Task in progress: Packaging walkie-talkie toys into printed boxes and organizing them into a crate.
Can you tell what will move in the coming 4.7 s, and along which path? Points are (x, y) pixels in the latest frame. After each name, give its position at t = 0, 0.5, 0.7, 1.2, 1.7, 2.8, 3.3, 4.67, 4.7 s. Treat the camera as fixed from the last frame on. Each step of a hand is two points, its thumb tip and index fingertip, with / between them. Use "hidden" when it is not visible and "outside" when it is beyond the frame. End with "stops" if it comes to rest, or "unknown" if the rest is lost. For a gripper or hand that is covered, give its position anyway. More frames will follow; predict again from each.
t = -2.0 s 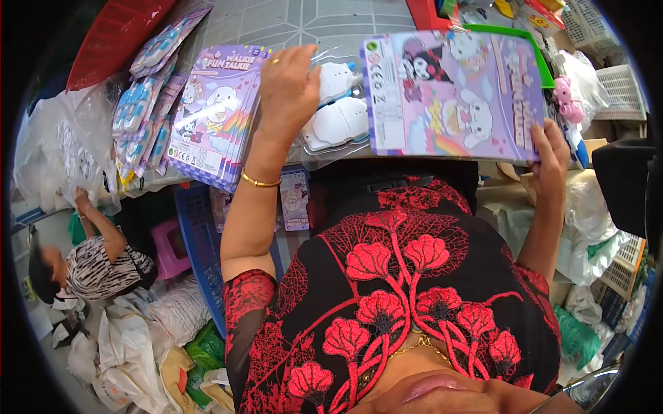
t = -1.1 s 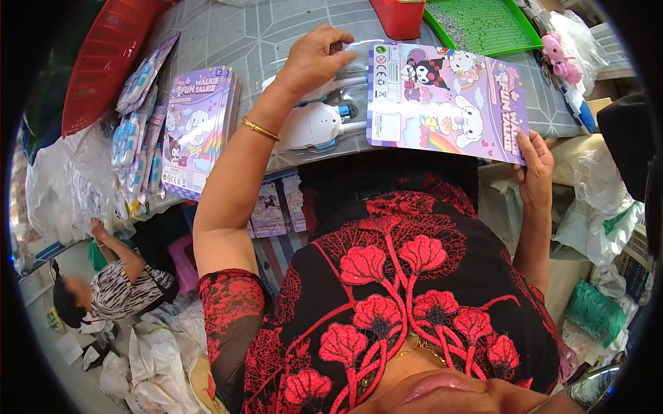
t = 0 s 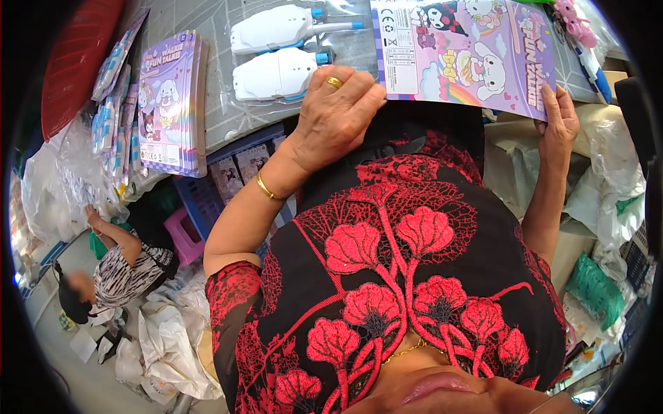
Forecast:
purple printed backing card: (465, 53) (475, 55) (477, 59) (473, 52) (460, 51) (374, 46) (357, 48) (395, 63) (395, 63)
clear blister tray with two toy walkie-talkies: (300, 54) (299, 52) (303, 53) (302, 45) (304, 51) (252, 69) (259, 75) (297, 77) (298, 77)
left hand: (379, 109)/(381, 89) (377, 102)/(378, 90) (377, 104)/(377, 94) (372, 97)/(375, 89) (303, 66)/(280, 34) (271, 73)/(241, 33) (266, 75)/(218, 44) (286, 74)/(240, 42) (286, 73)/(240, 42)
right hand: (547, 87)/(544, 80) (556, 88)/(551, 82) (557, 91)/(553, 85) (554, 92)/(552, 84) (541, 88)/(538, 81) (470, 60)/(480, 73) (373, 54)/(328, 22) (321, 57)/(314, 53) (320, 56)/(314, 52)

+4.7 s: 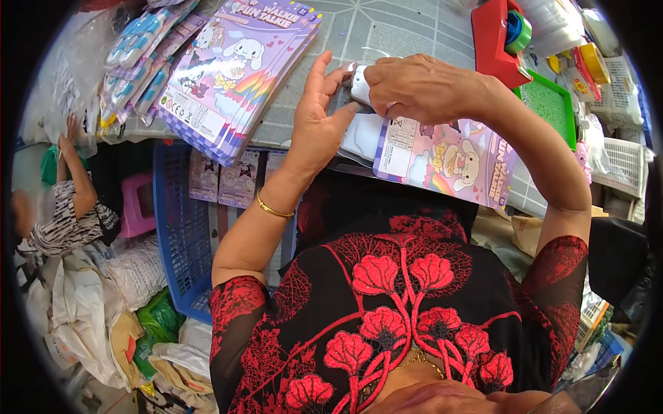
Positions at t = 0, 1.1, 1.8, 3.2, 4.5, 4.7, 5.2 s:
purple printed backing card: (448, 147) (416, 135) (424, 128) (451, 109) (444, 103) (442, 103) (438, 105)
clear blister tray with two toy walkie-talkies: (365, 116) (342, 131) (346, 114) (361, 118) hidden hidden hidden
left hand: (358, 108)/(333, 55) (331, 138)/(341, 131) (366, 160)/(334, 137) (374, 148)/(357, 128) (377, 126)/(354, 110) (365, 75)/(355, 49) (356, 77)/(366, 41)
right hand: (394, 111)/(391, 105) (369, 101)/(354, 89) (509, 125)/(515, 114) (529, 117)/(526, 104) (510, 110)/(508, 111) (508, 113)/(507, 112) (506, 115)/(502, 114)

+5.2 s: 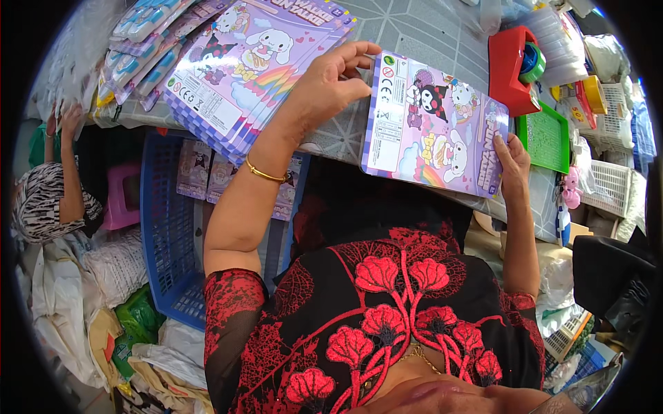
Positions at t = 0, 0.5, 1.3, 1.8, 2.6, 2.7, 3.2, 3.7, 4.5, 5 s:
purple printed backing card: (437, 123) (435, 131) (434, 130) (432, 130) (431, 128) (429, 129) (429, 131) (422, 134) (418, 126) (416, 126)
left hand: (367, 89)/(380, 56) (368, 93)/(382, 61) (365, 79)/(363, 56) (367, 81)/(366, 49) (374, 86)/(366, 64) (369, 82)/(357, 55) (325, 73)/(352, 54) (356, 91)/(331, 54) (354, 97)/(335, 57) (371, 109)/(333, 58)
right hand: (498, 137)/(493, 135) (496, 135)/(491, 136) (495, 139)/(492, 137) (496, 141)/(515, 124) (395, 158)/(380, 107) unknown

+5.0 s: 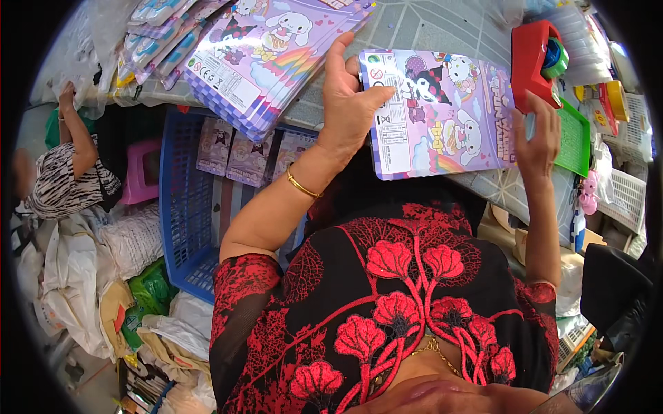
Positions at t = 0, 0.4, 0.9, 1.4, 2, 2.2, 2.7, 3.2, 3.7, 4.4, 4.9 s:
purple printed backing card: (440, 112) (441, 113) (445, 116) (444, 123) (425, 103) (423, 102) (414, 91) (426, 82) (420, 81) (431, 83) (436, 86)
left hand: (395, 90)/(358, 38) (344, 55)/(359, 38) (339, 53)/(372, 37) (353, 63)/(373, 40) (355, 86)/(337, 59) (361, 110)/(337, 75) (372, 99)/(363, 77) (377, 78)/(372, 65) (383, 73)/(376, 64) (400, 76)/(391, 67) (406, 79)/(396, 70)
right hand: (508, 115)/(520, 97) (440, 141)/(418, 95) (434, 145)/(405, 101) (418, 145)/(383, 101) (505, 135)/(512, 117) (475, 116)/(491, 94) (463, 90)/(455, 74) (485, 85)/(482, 77) (538, 80)/(528, 83) (543, 90)/(541, 95) (535, 94)/(530, 98)

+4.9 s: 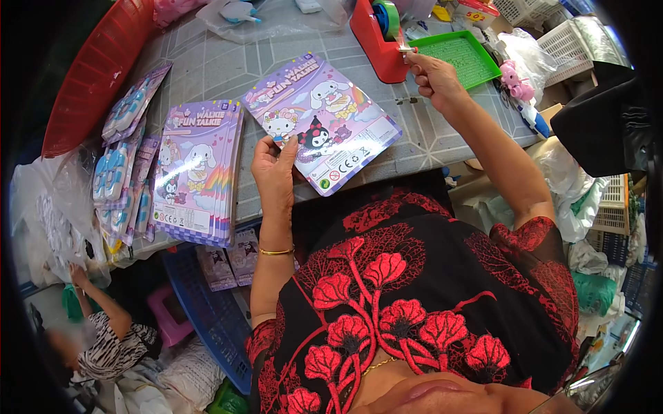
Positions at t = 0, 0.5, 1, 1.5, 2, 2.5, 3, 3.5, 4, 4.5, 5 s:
purple printed backing card: (321, 123) (324, 121) (324, 117) (325, 122) (325, 122) (324, 120) (328, 132) (325, 132) (309, 121) (333, 130) (337, 131)
strip of clear tape: (405, 50) (350, 84) (287, 135) (291, 135) (296, 134) hidden hidden hidden hidden hidden hidden
strip of clear tape: hidden hidden hidden hidden hidden hidden hidden hidden (388, 49) (386, 48) (348, 78)
left hand: (294, 137)/(286, 135) (275, 137)/(279, 130) (278, 141)/(289, 135) (296, 133)/(300, 135) (295, 135)/(297, 138) (292, 134)/(294, 139) (316, 171)/(327, 183) (294, 102)/(297, 83) (272, 95)/(267, 100) (293, 144)/(290, 147) (297, 144)/(297, 146)
right hand: (407, 54)/(407, 61) (372, 72)/(374, 75) (294, 128)/(294, 125) (297, 123)/(297, 123) (297, 106)/(279, 94) (312, 97)/(310, 85) (420, 44)/(419, 43) (388, 31)/(391, 37) (394, 48)/(396, 54) (391, 49)/(395, 56) (388, 60)/(387, 65)

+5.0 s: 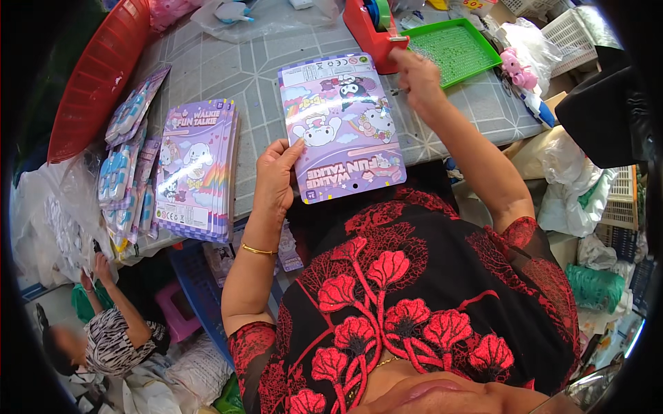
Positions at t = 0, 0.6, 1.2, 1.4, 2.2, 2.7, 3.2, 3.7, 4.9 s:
purple printed backing card: (341, 127) (345, 125) (340, 130) (340, 132) (337, 131) (341, 127) (343, 126) (335, 124) (308, 128)
strip of clear tape: (352, 72) (298, 124) (300, 131) (299, 130) (301, 127) hidden hidden hidden hidden
left hand: (300, 141)/(300, 143) (295, 134)/(301, 129) (298, 133)/(304, 130) (300, 129)/(305, 132) (300, 127)/(304, 129) (298, 130)/(304, 130) (298, 117)/(301, 130) (263, 116)/(286, 134) (338, 197)/(330, 193)
right hand: (394, 52)/(393, 58) (310, 115)/(315, 116) (310, 122)/(310, 125) (307, 122)/(308, 123) (327, 124)/(305, 115) (336, 124)/(303, 118) (341, 128)/(310, 121) (334, 125)/(313, 123) (367, 40)/(325, 54)

